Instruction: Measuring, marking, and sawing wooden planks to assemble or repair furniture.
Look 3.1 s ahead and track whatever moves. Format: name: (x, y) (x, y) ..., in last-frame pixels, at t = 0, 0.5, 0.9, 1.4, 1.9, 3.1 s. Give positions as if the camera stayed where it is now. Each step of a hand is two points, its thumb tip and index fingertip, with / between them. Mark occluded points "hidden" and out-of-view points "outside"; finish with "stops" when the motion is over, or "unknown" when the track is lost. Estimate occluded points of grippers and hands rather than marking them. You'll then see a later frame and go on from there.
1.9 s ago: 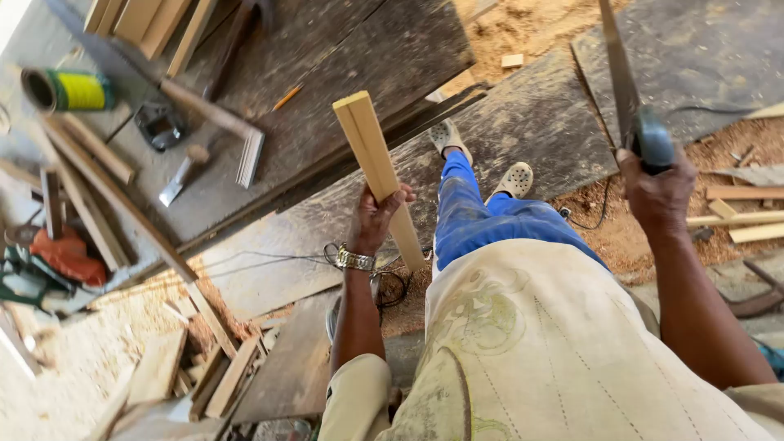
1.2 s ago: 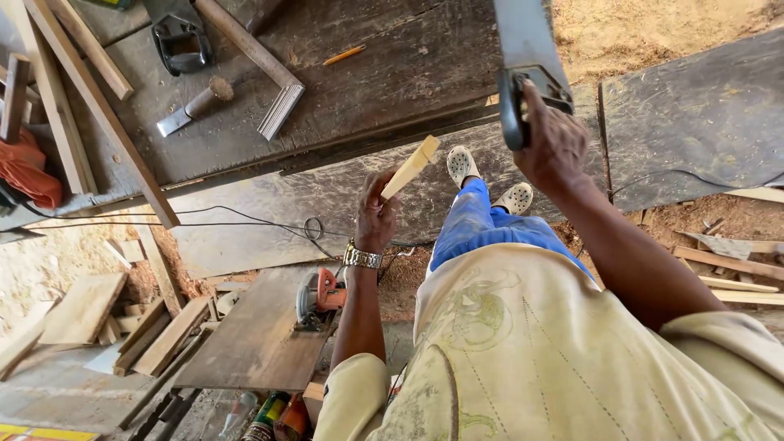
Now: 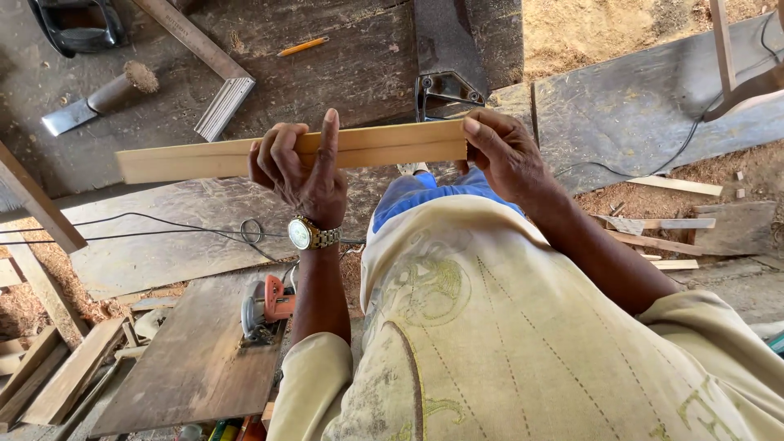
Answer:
light wooden plank with a pencil line: (294, 151) (387, 177) (386, 191) (448, 167) (568, 169) (739, 132)
left hand: (321, 146)/(338, 111) (380, 204)/(382, 181) (382, 220)/(390, 201) (392, 224)/(392, 223) (427, 215)/(422, 219) (617, 138)/(608, 131)
right hand: (473, 122)/(466, 142) (443, 171)/(424, 145) (437, 159)/(437, 157) (551, 115)/(542, 122) (705, 152)/(680, 152) (733, 137)/(733, 131)

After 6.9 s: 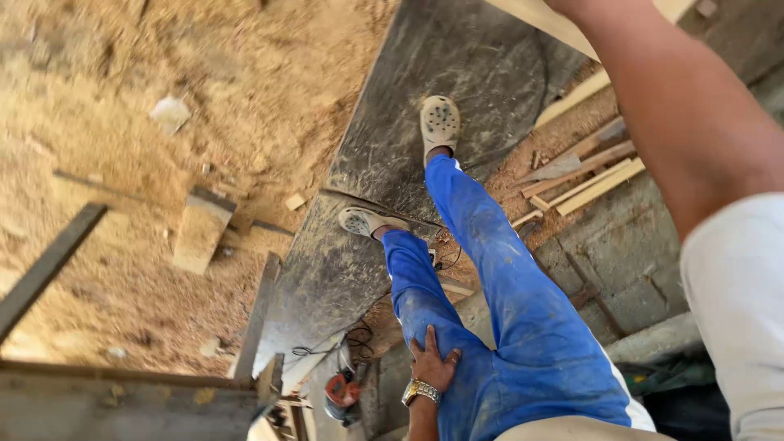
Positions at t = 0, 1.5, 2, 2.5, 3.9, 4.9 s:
light wooden plank: hidden hidden hidden (125, 440) outside outside
orange pencil: hidden (216, 428) (216, 428) (216, 428) (216, 428) outside
left hand: (459, 352)/(426, 324) (399, 381)/(402, 369) (363, 381)/(365, 369) (263, 431)/(261, 426) outside outside

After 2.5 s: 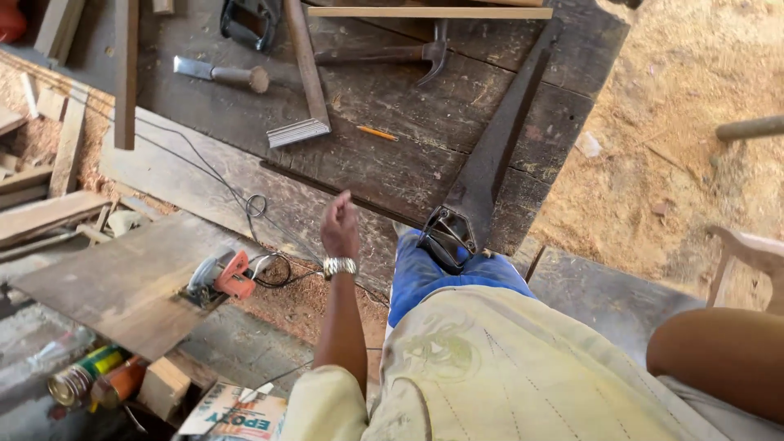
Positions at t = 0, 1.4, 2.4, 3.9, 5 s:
hand saw with black handle: (490, 159) (490, 159) (490, 159) (570, 239) (552, 155)
light wooden plank: (429, 12) (448, 13) (435, 112) (406, 126) (457, 184)
orange pencil: (377, 132) (377, 132) (504, 233) (550, 277) (552, 202)
left hand: (348, 202)/(347, 196) (419, 19)/(422, 7) (399, 117)/(413, 98) (394, 116)/(412, 144) (419, 164)/(424, 203)

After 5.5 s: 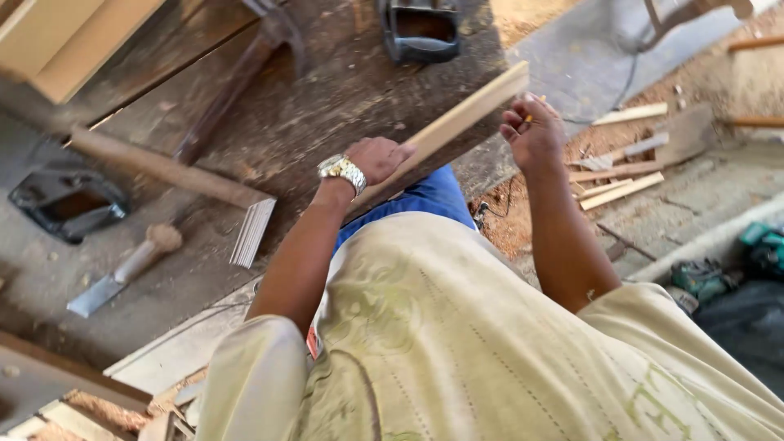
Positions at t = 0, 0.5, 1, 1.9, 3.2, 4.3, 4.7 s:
light wooden plank: (441, 132) (425, 116) (394, 136) stops
orange pencil: (530, 113) (516, 119) (507, 128) (504, 133) (496, 102) (496, 101) (534, 95)
metal try square: (214, 186) (214, 186) (206, 160) (331, 147) (497, 41) (498, 45) (493, 49)
left hand: (414, 153)/(392, 172) (367, 129)/(369, 116) (258, 215)/(232, 193) (369, 216)/(354, 196) (464, 128)/(493, 83) (464, 128)/(493, 86) (457, 123)/(489, 88)
right hand: (529, 101)/(526, 100) (516, 126)/(520, 125) (506, 140)/(501, 151) (505, 136)/(496, 131) (493, 103)/(486, 107) (493, 101)/(486, 95) (559, 65)/(533, 76)

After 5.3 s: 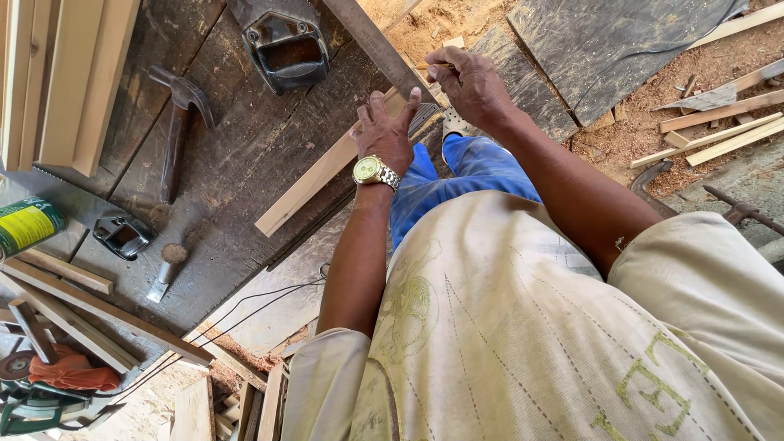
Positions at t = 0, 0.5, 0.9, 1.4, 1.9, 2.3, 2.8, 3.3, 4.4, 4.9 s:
hand saw with black handle: (279, 34) (279, 34) (279, 34) (279, 34) (279, 34) (279, 34) (279, 34) (279, 34) (312, 21) (613, 157)
light wooden plank: (328, 165) (328, 165) (328, 165) (328, 165) (328, 165) (328, 165) (328, 165) (328, 165) (335, 190) (311, 139)
orange pencil: (431, 66) (429, 69) (433, 71) (507, 118) (517, 93) (396, 103) (274, 228) (256, 261) (231, 246) (231, 246)
metal try square: (390, 61) (391, 62) (392, 61) (394, 71) (335, 144) (231, 249) (221, 239) (235, 231) (195, 218) (195, 218)
left hand: (396, 137)/(418, 90) (398, 140)/(420, 91) (399, 140)/(422, 92) (402, 145)/(411, 105) (370, 208)/(351, 188) (277, 277)/(249, 272) (244, 284)/(216, 286) (257, 291)/(219, 289) (313, 222)/(284, 201) (313, 148)/(313, 121)
right hand: (432, 68)/(430, 58) (433, 69)/(428, 62) (440, 70)/(430, 70) (516, 121)/(508, 114) (524, 99)/(524, 108) (393, 124)/(394, 121) (256, 238)/(258, 232) (235, 263)/(234, 260) (366, 111)/(374, 101) (610, 216)/(620, 209)

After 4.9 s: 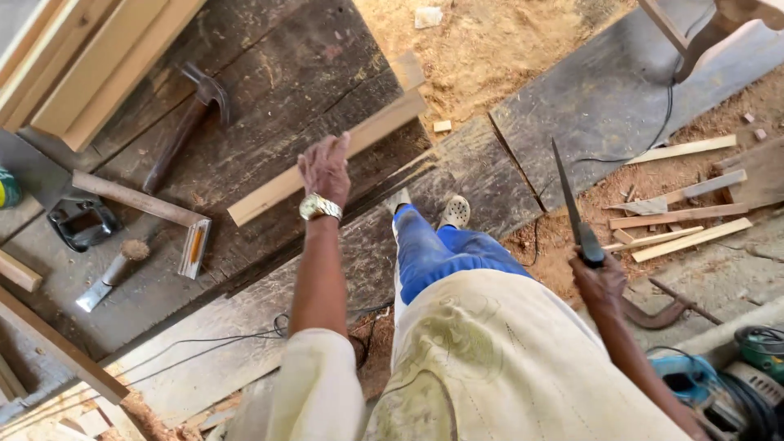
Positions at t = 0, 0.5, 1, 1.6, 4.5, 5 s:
hand saw with black handle: (573, 208) (514, 113) (468, 67) (469, 44) (469, 81) (464, 79)
light wooden plank: (327, 158) (323, 119) (319, 99) (329, 107) stops
left hand: (337, 160)/(345, 137) (333, 115)/(341, 89) (335, 90)/(342, 66) (423, 25)/outside (415, 28)/(383, 10) (417, 26)/(391, 26)
right hand: (570, 254)/(576, 251) (529, 177)/(532, 168) (491, 133)/(495, 119) (492, 95)/(508, 59) (501, 129)/(510, 104) (495, 126)/(505, 97)

